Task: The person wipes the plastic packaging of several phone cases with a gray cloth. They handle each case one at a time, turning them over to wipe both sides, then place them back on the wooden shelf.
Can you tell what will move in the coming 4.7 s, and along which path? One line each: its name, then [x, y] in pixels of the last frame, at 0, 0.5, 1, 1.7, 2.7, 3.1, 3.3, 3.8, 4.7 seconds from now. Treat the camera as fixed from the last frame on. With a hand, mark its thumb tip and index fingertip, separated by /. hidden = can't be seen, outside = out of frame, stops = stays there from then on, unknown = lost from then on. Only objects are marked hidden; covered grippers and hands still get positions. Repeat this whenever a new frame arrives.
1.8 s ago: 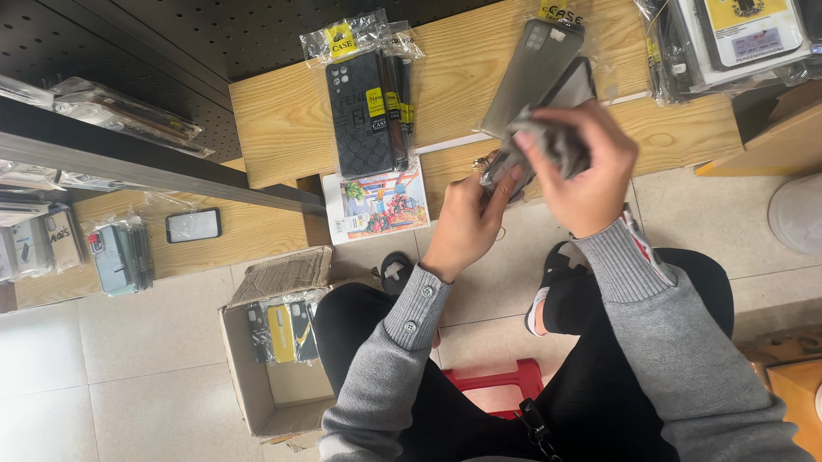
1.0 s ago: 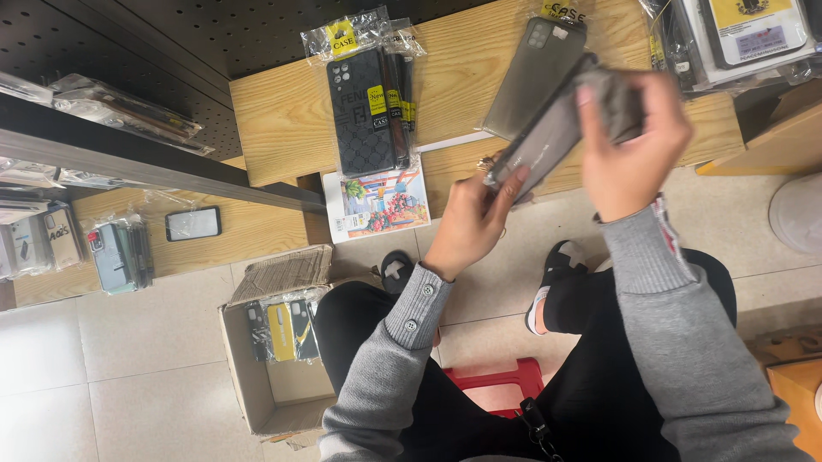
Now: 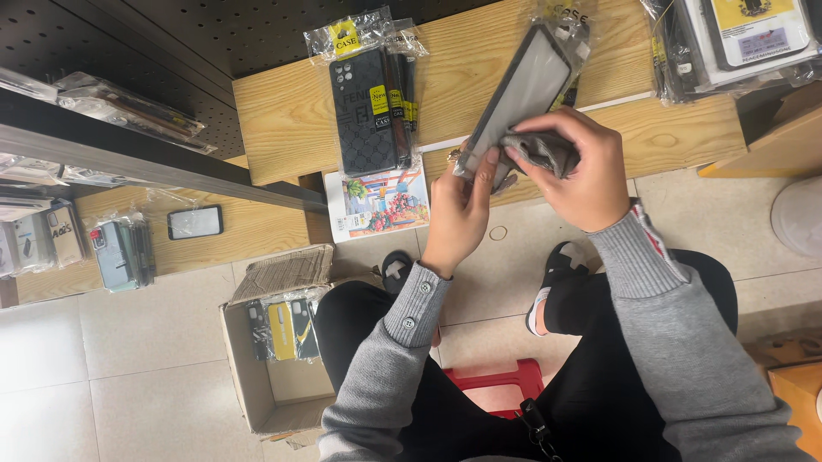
gray cloth: [545, 151] [579, 116] [539, 147] [559, 123] [563, 139] [559, 140] [600, 104] [594, 108] [530, 179]
bagged black Nike phone case: [515, 103] [525, 113] [505, 122] [495, 128] [495, 135] [503, 132] [523, 142] [529, 142] [482, 126]
left hand: [491, 163]/[496, 143] [501, 168]/[511, 157] [480, 168]/[486, 183] [459, 187]/[469, 178] [463, 200]/[474, 187] [487, 181]/[503, 166] [491, 193]/[505, 185] [497, 191]/[511, 187] [471, 181]/[467, 151]
right hand: [509, 148]/[519, 135] [548, 108]/[564, 105] [511, 143]/[522, 127] [530, 116]/[544, 98] [525, 134]/[535, 116] [523, 132]/[536, 120] [577, 94]/[589, 85] [569, 95]/[583, 87] [516, 153]/[512, 157]

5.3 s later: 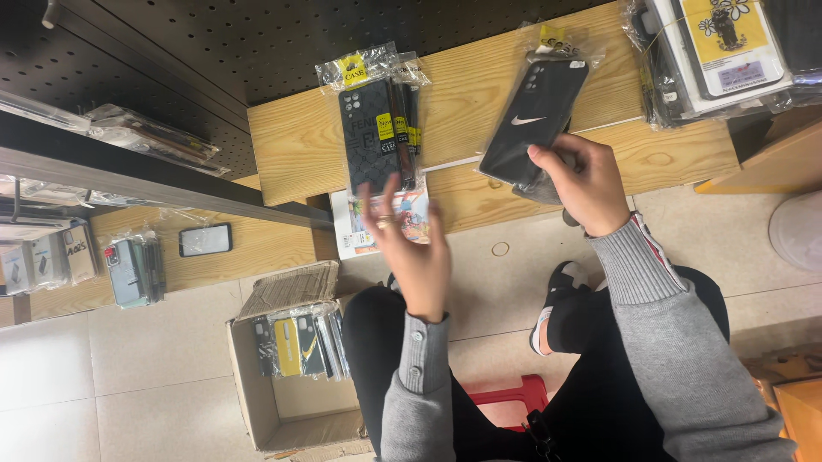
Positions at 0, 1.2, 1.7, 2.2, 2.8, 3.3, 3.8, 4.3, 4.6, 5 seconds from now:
gray cloth: [539, 187] [556, 159] [531, 181] [517, 189] [524, 180] [521, 188] [526, 184] [540, 174] [568, 151] [540, 167]
bagged black embossed phone case with yellow labels: [370, 137] [415, 141] [449, 164] [465, 164] [476, 164] [469, 164] [477, 169] [485, 172] [498, 185] [494, 189]
left hand: [434, 204]/[395, 173] [406, 203]/[355, 189] [459, 225]/[445, 201] [466, 214]/[466, 208] [479, 214]/[493, 199] [466, 213]/[483, 198] [468, 217]/[488, 202] [483, 217]/[502, 203] [490, 225]/[506, 214] [489, 228]/[502, 228]
right hand: [525, 148]/[527, 157] [559, 130]/[554, 123] [501, 182]/[508, 157] [492, 187]/[488, 169] [495, 180]/[509, 159] [491, 189]/[498, 172] [494, 191]/[505, 171] [511, 177]/[519, 162] [538, 143]/[550, 131] [514, 163]/[525, 146]

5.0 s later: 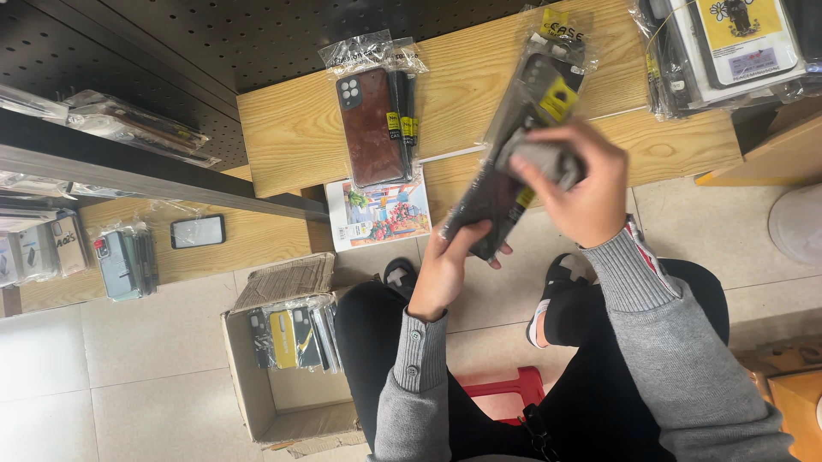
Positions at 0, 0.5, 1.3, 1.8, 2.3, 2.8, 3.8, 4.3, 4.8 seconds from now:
gray cloth: [542, 160] [540, 163] [536, 173] [510, 202] [528, 184] [560, 153] [569, 147] [569, 143] [574, 141]
bagged black embossed phone case with yellow labels: [495, 184] [496, 188] [498, 182] [502, 163] [492, 171] [497, 182] [471, 170] [476, 170] [505, 183]
left hand: [488, 223]/[502, 223] [494, 219]/[506, 223] [491, 222]/[499, 234] [485, 223]/[496, 235] [487, 220]/[501, 220] [493, 220]/[507, 221] [447, 216]/[474, 211] [463, 217]/[483, 215] [490, 227]/[505, 226]
right hand: [515, 156]/[527, 138] [513, 158]/[525, 141] [509, 162]/[519, 148] [480, 204]/[483, 188] [497, 185]/[504, 171] [526, 147]/[538, 133] [536, 134]/[548, 125] [540, 131]/[558, 121] [549, 126]/[561, 118]

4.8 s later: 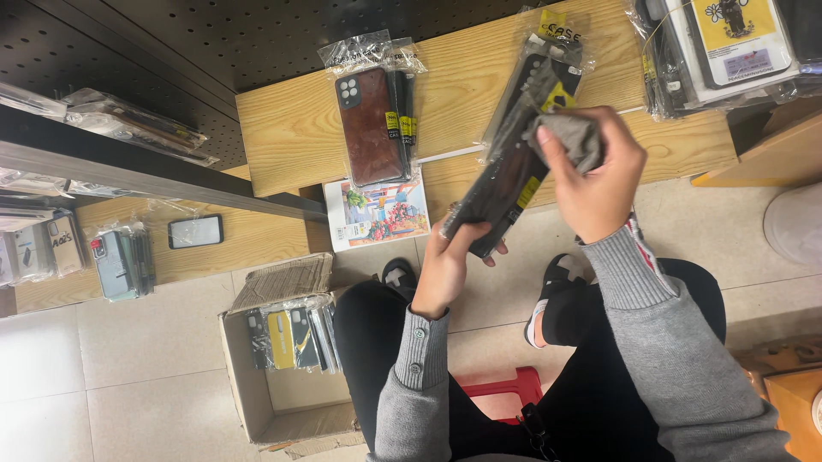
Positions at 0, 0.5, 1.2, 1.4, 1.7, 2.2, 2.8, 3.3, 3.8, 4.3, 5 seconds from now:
gray cloth: [570, 140] [534, 168] [537, 162] [526, 182] [490, 225] [505, 206] [590, 138] [588, 136] [593, 135] [585, 137] [599, 134]
bagged black embossed phone case with yellow labels: [502, 182] [495, 177] [497, 179] [494, 165] [467, 151] [451, 154] [489, 167] [499, 171] [515, 187] [492, 173] [507, 175]
left hand: [487, 226]/[502, 225] [489, 221]/[501, 223] [491, 219]/[496, 231] [475, 214]/[496, 192] [447, 202]/[448, 183] [422, 195]/[439, 177] [446, 199]/[487, 185] [465, 199]/[509, 217] [493, 209]/[513, 241] [444, 194]/[499, 206] [475, 199]/[519, 215]
right hand: [545, 125]/[557, 118] [504, 159]/[516, 145] [509, 158]/[517, 142] [491, 182]/[498, 165] [459, 223]/[454, 214] [471, 209]/[472, 196] [559, 116]/[577, 110] [562, 115]/[575, 113] [567, 111]/[582, 107] [557, 117]/[570, 115] [571, 109]/[587, 105]

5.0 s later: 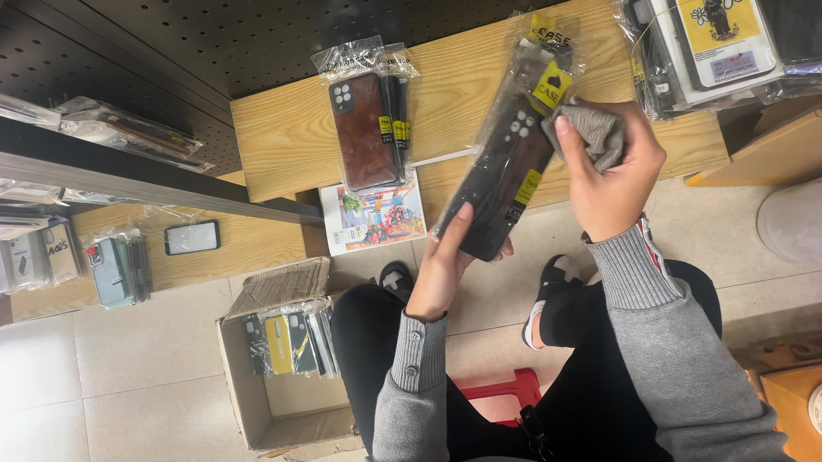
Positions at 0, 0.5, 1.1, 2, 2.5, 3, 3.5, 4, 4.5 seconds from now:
gray cloth: [591, 136] [580, 136] [573, 143] [564, 146] [541, 161] [508, 191] [516, 191] [537, 170] [580, 139]
bagged black embossed phone case with yellow labels: [501, 177] [516, 186] [512, 184] [507, 184] [497, 187] [466, 168] [460, 168] [464, 170] [477, 173]
left hand: [469, 202]/[513, 216] [503, 214]/[513, 245] [506, 212]/[503, 241] [495, 211]/[497, 241] [487, 213]/[504, 242] [446, 197]/[463, 196] [420, 198]/[437, 181] [422, 191]/[441, 174] [436, 198]/[450, 179]
right hand: [563, 112]/[579, 108] [555, 120]/[566, 116] [542, 130]/[552, 126] [535, 131]/[548, 125] [511, 151]/[524, 140] [481, 192]/[484, 179] [479, 196]/[487, 181] [499, 175]/[509, 163] [538, 126]/[550, 122]

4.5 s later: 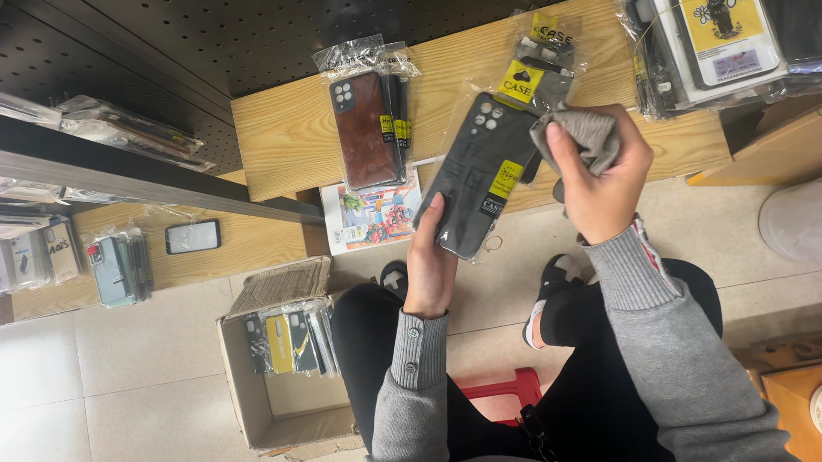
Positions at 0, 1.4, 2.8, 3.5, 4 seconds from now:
gray cloth: [581, 139] [493, 218] [516, 188] [511, 202] [531, 199]
bagged black embossed phone case with yellow labels: [478, 173] [501, 163] [456, 164] [455, 163] [488, 156]
left hand: [437, 198]/[451, 179] [439, 210]/[444, 198] [405, 198]/[453, 189] [408, 205]/[426, 182] [464, 216]/[378, 158]
right hand: [539, 125]/[551, 121] [466, 214]/[464, 202] [487, 184]/[492, 171] [477, 212]/[477, 200] [496, 178]/[515, 193]

